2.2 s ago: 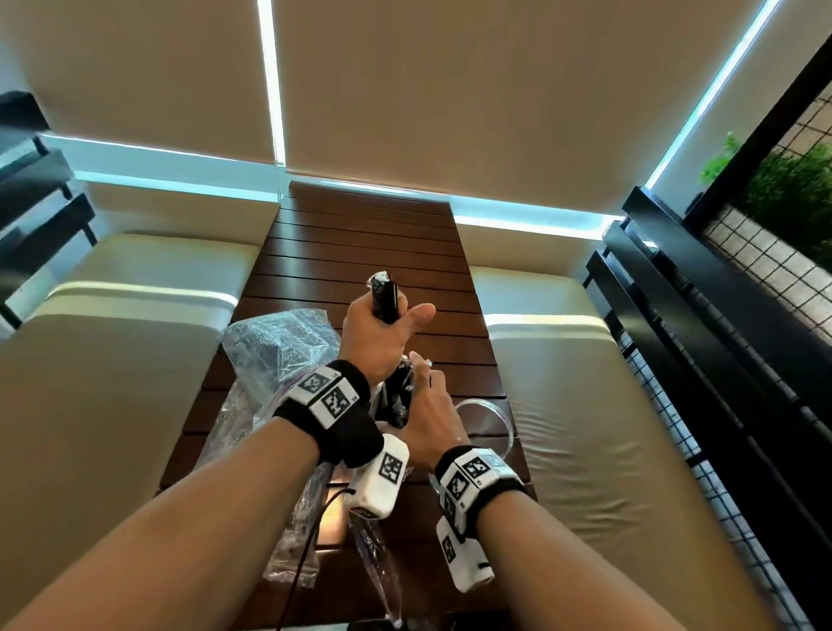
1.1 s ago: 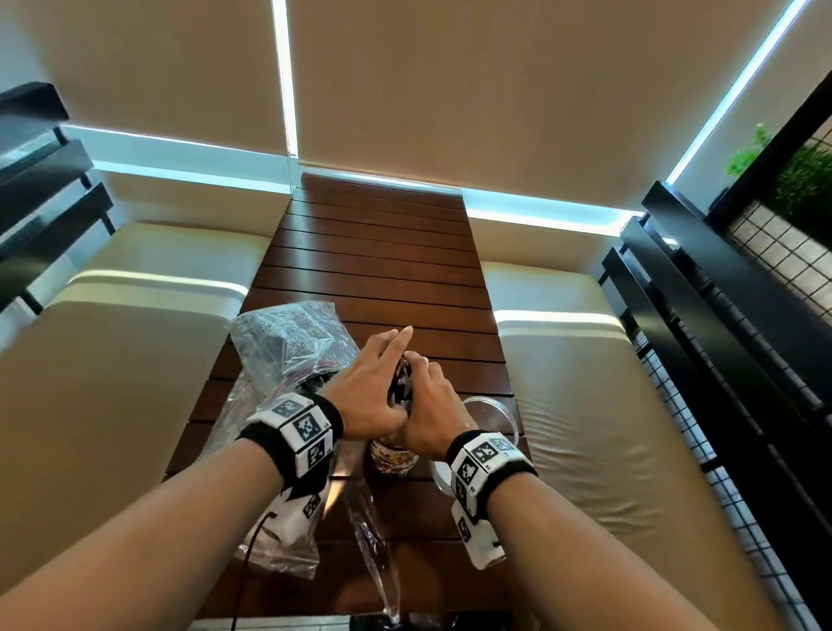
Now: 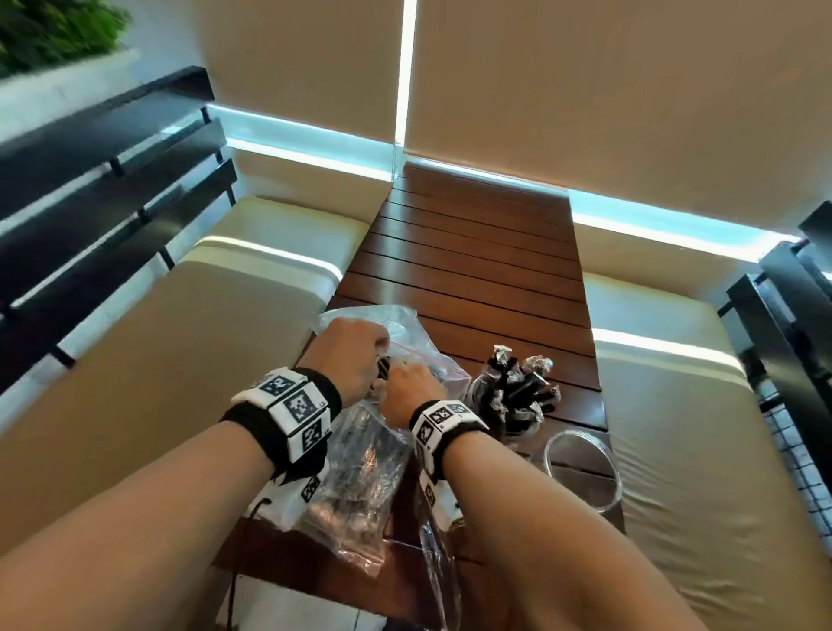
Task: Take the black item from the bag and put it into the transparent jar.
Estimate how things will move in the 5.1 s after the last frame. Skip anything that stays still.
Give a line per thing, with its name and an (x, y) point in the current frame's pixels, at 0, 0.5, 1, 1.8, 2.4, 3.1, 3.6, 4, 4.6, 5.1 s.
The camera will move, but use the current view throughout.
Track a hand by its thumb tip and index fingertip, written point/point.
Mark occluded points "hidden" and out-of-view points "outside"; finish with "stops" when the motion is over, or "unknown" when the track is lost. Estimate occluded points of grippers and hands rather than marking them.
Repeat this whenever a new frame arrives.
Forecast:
bunch of wrapped black straws: hidden hidden hidden (445, 370) (457, 274) (476, 286) (495, 285) (473, 217) (475, 263) (494, 308)
clear plastic zip bag: (393, 346) (376, 348) (374, 346) (407, 353) (395, 358) stops
left hand: (372, 347)/(383, 357) (372, 349)/(384, 358) (369, 349)/(384, 355) (388, 315)/(392, 324) (512, 324)/(495, 302) (508, 308)/(469, 310) (529, 293)/(505, 295) (602, 157)/(512, 206) (550, 243)/(498, 263) (546, 296)/(512, 313)
right hand: (379, 382)/(388, 378) (379, 386)/(382, 389) (373, 380)/(376, 381) (483, 399)/(498, 414) (461, 354)/(469, 340) (626, 99)/(550, 124) (562, 167)/(498, 182) (418, 404)/(424, 336) (477, 368)/(502, 302) (476, 431)/(527, 354)

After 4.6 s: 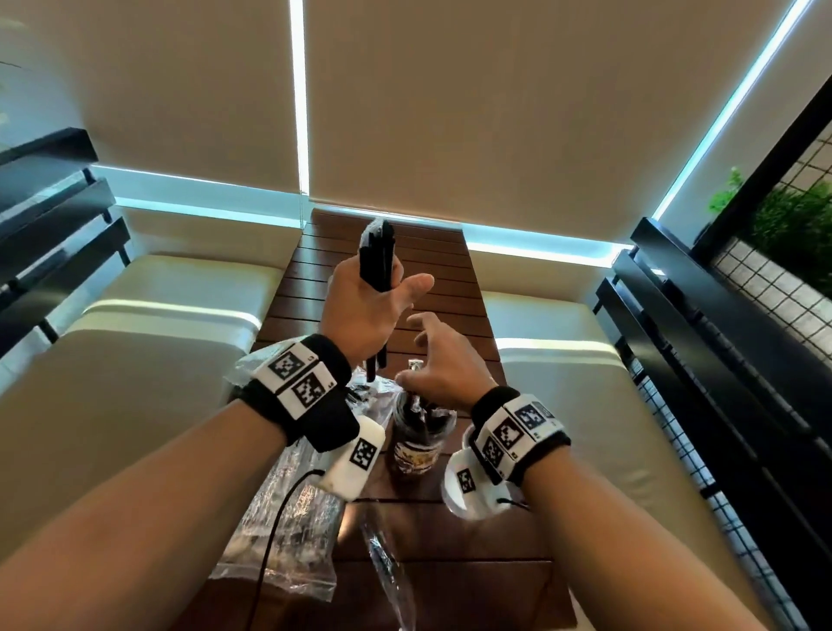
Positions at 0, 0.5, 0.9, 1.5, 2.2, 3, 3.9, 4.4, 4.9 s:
bunch of wrapped black straws: (376, 293) (401, 327) (408, 331) (428, 355) (425, 378) hidden hidden hidden hidden
clear plastic zip bag: (318, 384) (318, 384) (318, 384) (318, 384) (318, 384) (318, 384) (324, 381) (328, 369) (320, 373)
left hand: (427, 271)/(393, 290) (439, 312)/(416, 329) (443, 318)/(421, 333) (455, 363)/(438, 365) (447, 379)/(433, 397) (420, 406)/(421, 396) (336, 393)/(336, 385) (340, 371)/(346, 359) (338, 375)/(343, 363)
right hand: (394, 378)/(408, 322) (403, 436)/(437, 363) (407, 419)/(437, 378) (411, 410)/(426, 373) (448, 321)/(457, 290) (413, 383)/(411, 374) (390, 380)/(395, 361) (334, 409)/(333, 403) (332, 416)/(335, 407)

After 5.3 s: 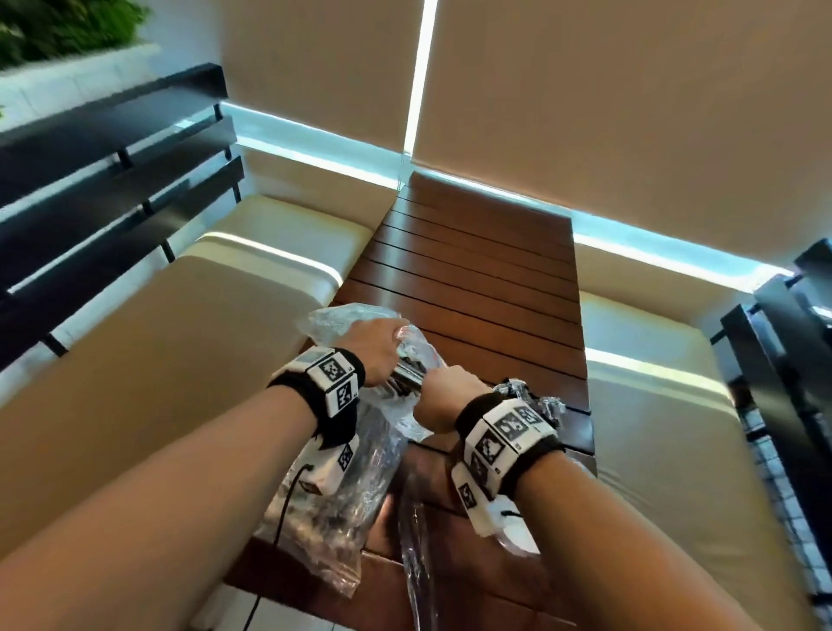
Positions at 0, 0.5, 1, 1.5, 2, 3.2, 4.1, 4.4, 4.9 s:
bunch of wrapped black straws: (407, 376) (534, 326) (464, 284) (510, 333) (505, 310) (528, 338) (537, 373) hidden hidden
clear plastic zip bag: (383, 354) (411, 370) (421, 369) stops
left hand: (395, 337)/(408, 322) (396, 352)/(427, 344) (539, 271)/(511, 293) (527, 345)/(503, 356) (554, 264)/(534, 292) (574, 297)/(552, 320) (583, 383)/(547, 391) (547, 402)/(543, 368) (519, 464)/(512, 357)
right hand: (424, 398)/(429, 402) (555, 390)/(569, 400) (459, 377)/(476, 363) (587, 215)/(543, 215) (538, 436)/(549, 364) (516, 427)/(518, 413) (599, 371)/(580, 354) (519, 334)/(520, 366) (503, 378)/(508, 354)

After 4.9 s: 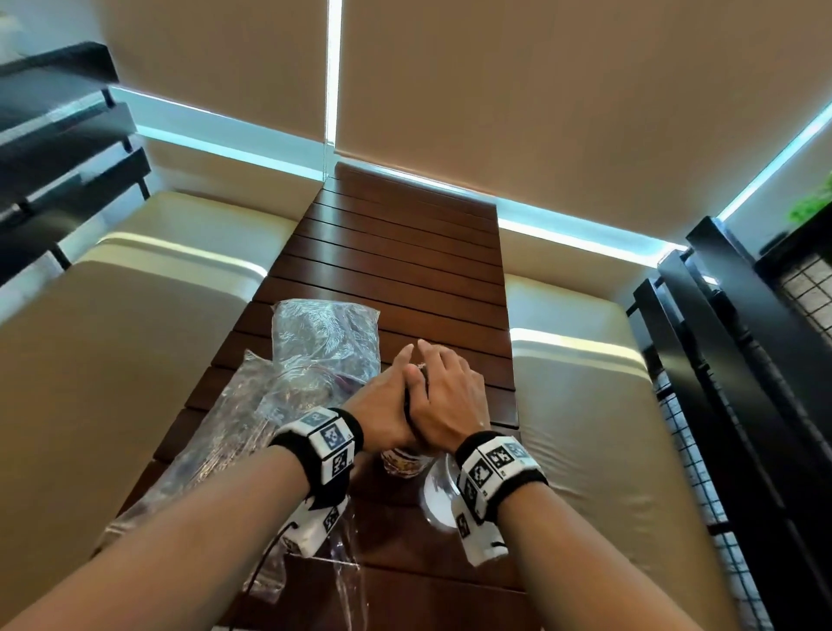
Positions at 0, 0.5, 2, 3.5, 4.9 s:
bunch of wrapped black straws: hidden hidden hidden (341, 282) (399, 305)
clear plastic zip bag: (322, 356) (322, 371) (300, 369) (307, 345) (307, 345)
left hand: (430, 446)/(422, 344) (362, 377)/(380, 341) (274, 364)/(298, 362) (389, 262)/(372, 281) (436, 258)/(415, 272)
right hand: (411, 365)/(419, 341) (401, 368)/(404, 353) (314, 404)/(315, 395) (340, 375)/(351, 323) (435, 396)/(440, 418)

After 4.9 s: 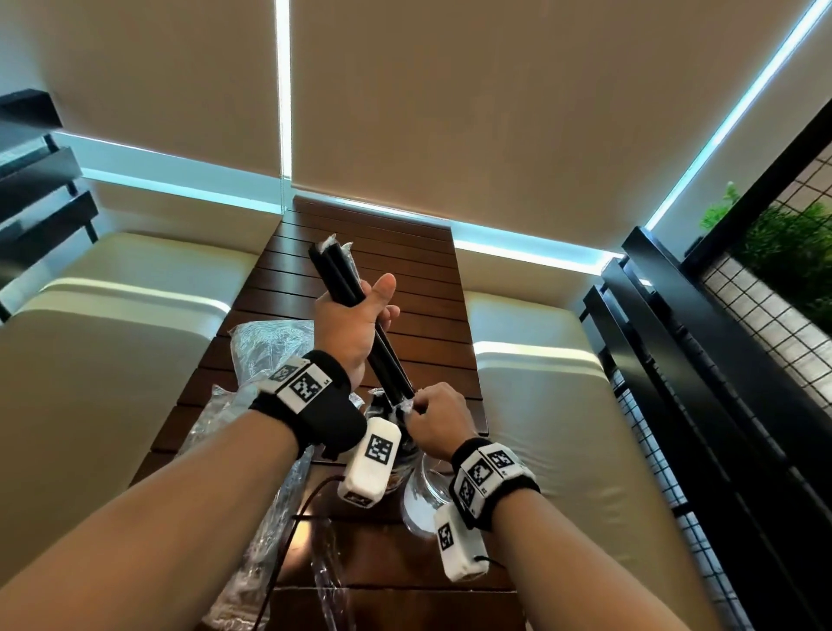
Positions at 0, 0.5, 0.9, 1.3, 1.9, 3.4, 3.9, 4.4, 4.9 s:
bunch of wrapped black straws: (364, 325) (381, 338) (388, 340) (418, 369) (404, 414) hidden hidden hidden hidden
clear plastic zip bag: (270, 364) (270, 364) (270, 364) (270, 364) (270, 364) (279, 366) (244, 381) (248, 370) (271, 356)
left hand: (394, 280)/(376, 294) (400, 288)/(386, 302) (420, 311)/(404, 325) (457, 377)/(426, 380) (431, 448)/(415, 378) (258, 361)/(253, 372) (234, 382)/(272, 370) (234, 370)/(265, 358) (238, 341)/(256, 329)
right hand: (405, 409)/(411, 429) (395, 424)/(418, 430) (399, 426)/(406, 422) (415, 415)/(412, 405) (394, 334)/(397, 361) (296, 408)/(275, 391) (283, 428)/(289, 422) (290, 402)/(296, 402) (290, 409)/(320, 402)

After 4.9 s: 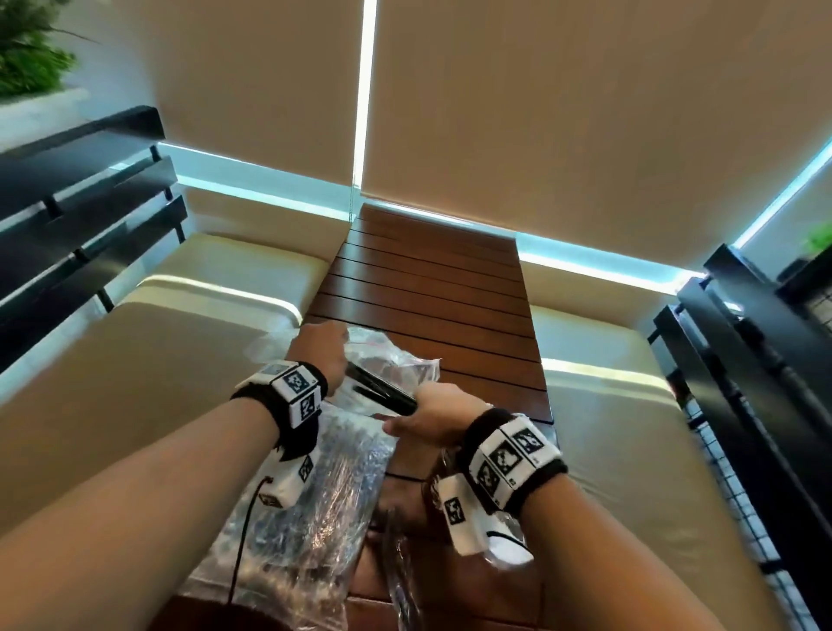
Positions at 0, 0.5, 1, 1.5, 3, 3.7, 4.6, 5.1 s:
bunch of wrapped black straws: (381, 389) (454, 338) (434, 323) hidden (465, 381) (490, 383) (468, 378) (465, 380)
clear plastic zip bag: (370, 371) (381, 403) (405, 411) stops
left hand: (333, 351)/(347, 340) (350, 398)/(359, 370) (487, 291)/(461, 322) (497, 362)/(501, 356) (483, 318)/(465, 336) (537, 328)/(508, 355) (477, 295)/(462, 324) (473, 301)/(460, 328)
right hand: (384, 424)/(409, 419) (449, 384)/(476, 410) (398, 400)/(416, 380) (499, 299)/(468, 308) (482, 459)/(484, 448) (475, 454)/(481, 433) (501, 453)/(493, 438) (480, 456)/(479, 438)

